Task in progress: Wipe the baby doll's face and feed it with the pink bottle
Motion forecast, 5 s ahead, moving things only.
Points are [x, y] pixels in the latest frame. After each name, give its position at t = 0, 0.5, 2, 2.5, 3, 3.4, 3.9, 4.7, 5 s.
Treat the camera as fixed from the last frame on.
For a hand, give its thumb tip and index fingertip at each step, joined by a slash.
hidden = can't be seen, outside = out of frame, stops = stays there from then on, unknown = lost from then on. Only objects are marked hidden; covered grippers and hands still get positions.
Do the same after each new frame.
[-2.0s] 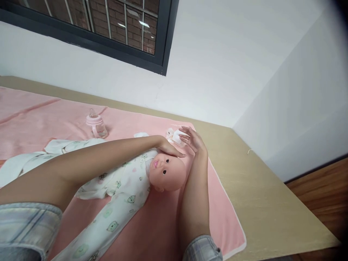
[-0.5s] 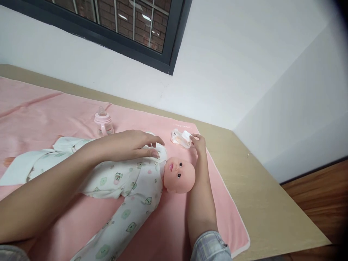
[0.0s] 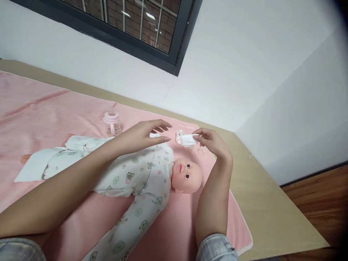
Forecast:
white folded wipe: [188, 140] [170, 154] [170, 159] [172, 166] [173, 167] [172, 165] [174, 163] [178, 163] [178, 162]
left hand: [171, 140]/[172, 128] [177, 155]/[178, 144] [169, 161]/[173, 161] [178, 166]/[176, 166] [175, 167]/[177, 169] [175, 165]/[176, 166] [171, 159]/[176, 164] [175, 156]/[179, 163] [180, 159]/[184, 162]
right hand: [194, 136]/[191, 136] [175, 147]/[172, 148] [183, 146]/[179, 147] stops

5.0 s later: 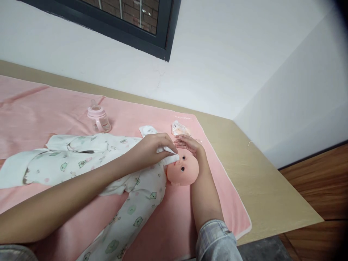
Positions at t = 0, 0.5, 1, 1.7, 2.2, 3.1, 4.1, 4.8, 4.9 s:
left hand: [172, 152]/[177, 154] [171, 159]/[177, 162] [164, 154]/[176, 160] [175, 149]/[179, 154] [173, 158]/[174, 159] [167, 159]/[169, 162] [171, 152]/[172, 153] [173, 158]/[174, 159] [173, 159]/[174, 160]

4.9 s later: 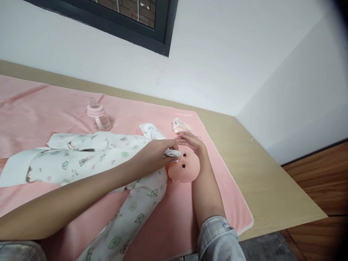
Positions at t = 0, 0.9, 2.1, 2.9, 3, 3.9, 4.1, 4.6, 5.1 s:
white folded wipe: [172, 154] [168, 149] [167, 160] [169, 155] [170, 155] [172, 157] [172, 159] [173, 156] [157, 132]
left hand: [173, 156]/[175, 157] [175, 150]/[174, 145] [169, 159]/[170, 157] [167, 151]/[169, 153] [167, 151]/[169, 153] [174, 155]/[176, 158] [172, 157]/[175, 161] [171, 154]/[176, 157] [160, 132]/[162, 130]

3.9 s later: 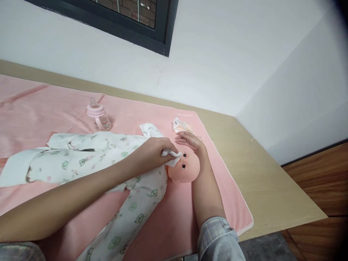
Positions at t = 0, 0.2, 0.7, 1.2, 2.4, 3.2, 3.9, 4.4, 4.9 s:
white folded wipe: [172, 157] [172, 159] [173, 157] [157, 132] [185, 123] stops
pink baby bottle: [98, 115] [98, 115] [98, 115] [98, 115] [98, 115] [98, 115] [100, 116] [110, 105] [151, 119]
clear plastic bottle cap: hidden hidden hidden hidden hidden [200, 141] [198, 137] [205, 134] [198, 103]
left hand: [175, 155]/[176, 158] [172, 157]/[175, 161] [171, 154]/[176, 157] [160, 132]/[162, 131] [96, 87]/[97, 84] [89, 110]/[84, 102] [103, 118]/[97, 112] [116, 108]/[108, 93] [147, 131]/[152, 107]
right hand: [181, 134]/[178, 134] [180, 133]/[178, 134] [180, 133]/[178, 134] [186, 131]/[182, 134] [190, 126]/[189, 124] [207, 133]/[205, 131] [195, 135]/[200, 132] [199, 132]/[207, 127] [191, 114]/[212, 82]

